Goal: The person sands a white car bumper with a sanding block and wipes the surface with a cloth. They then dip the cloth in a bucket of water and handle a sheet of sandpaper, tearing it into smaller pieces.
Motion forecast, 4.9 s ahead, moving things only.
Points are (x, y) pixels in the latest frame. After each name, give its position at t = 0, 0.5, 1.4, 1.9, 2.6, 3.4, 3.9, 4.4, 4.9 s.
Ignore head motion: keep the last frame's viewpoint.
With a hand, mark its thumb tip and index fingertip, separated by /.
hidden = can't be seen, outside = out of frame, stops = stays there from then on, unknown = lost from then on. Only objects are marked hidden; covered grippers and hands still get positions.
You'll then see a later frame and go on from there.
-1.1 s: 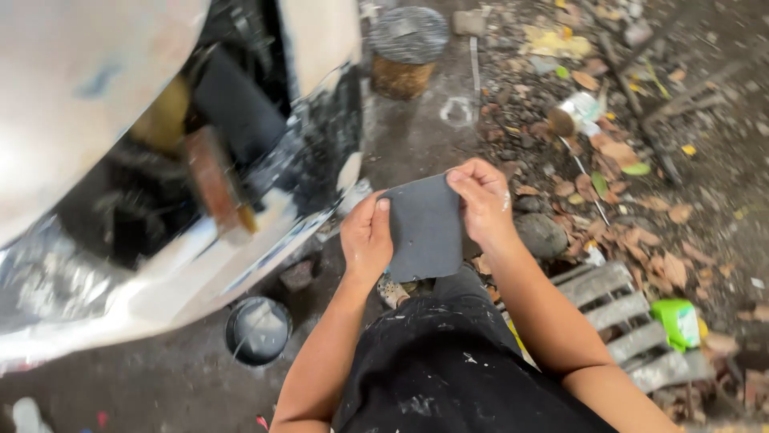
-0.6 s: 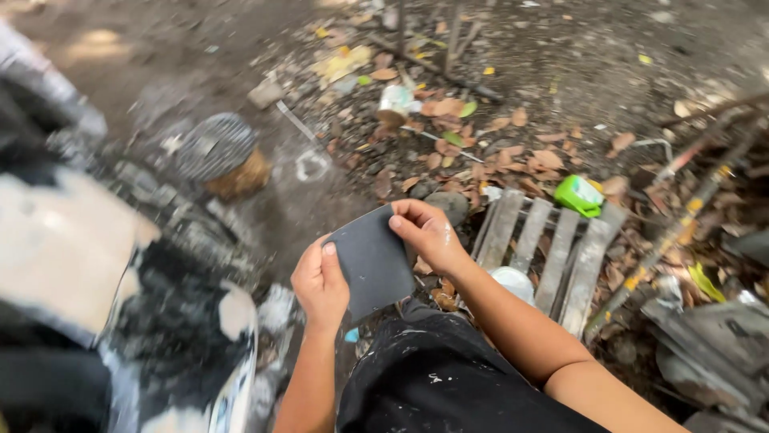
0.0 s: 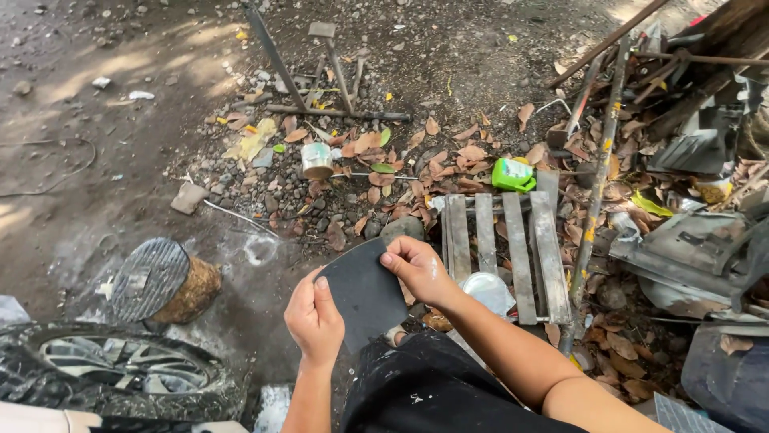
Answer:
dark gray sandpaper sheet: (364, 292) (360, 285) (333, 282) (325, 280) (327, 257) (337, 294) (314, 296) (307, 332) (271, 400)
left hand: (318, 278)/(322, 268) (318, 271)/(323, 261) (289, 281)/(295, 279) (277, 283)/(276, 271) (318, 270)/(287, 251) (314, 282)/(309, 273) (294, 286)/(281, 276) (284, 316)/(279, 311) (232, 396)/(231, 390)
right hand: (383, 259)/(386, 264) (384, 261)/(384, 265) (372, 275)/(369, 275) (370, 276)/(370, 276) (375, 268)/(373, 262) (367, 274)/(352, 258) (347, 296)/(337, 287) (284, 313)/(273, 310) (227, 388)/(223, 386)

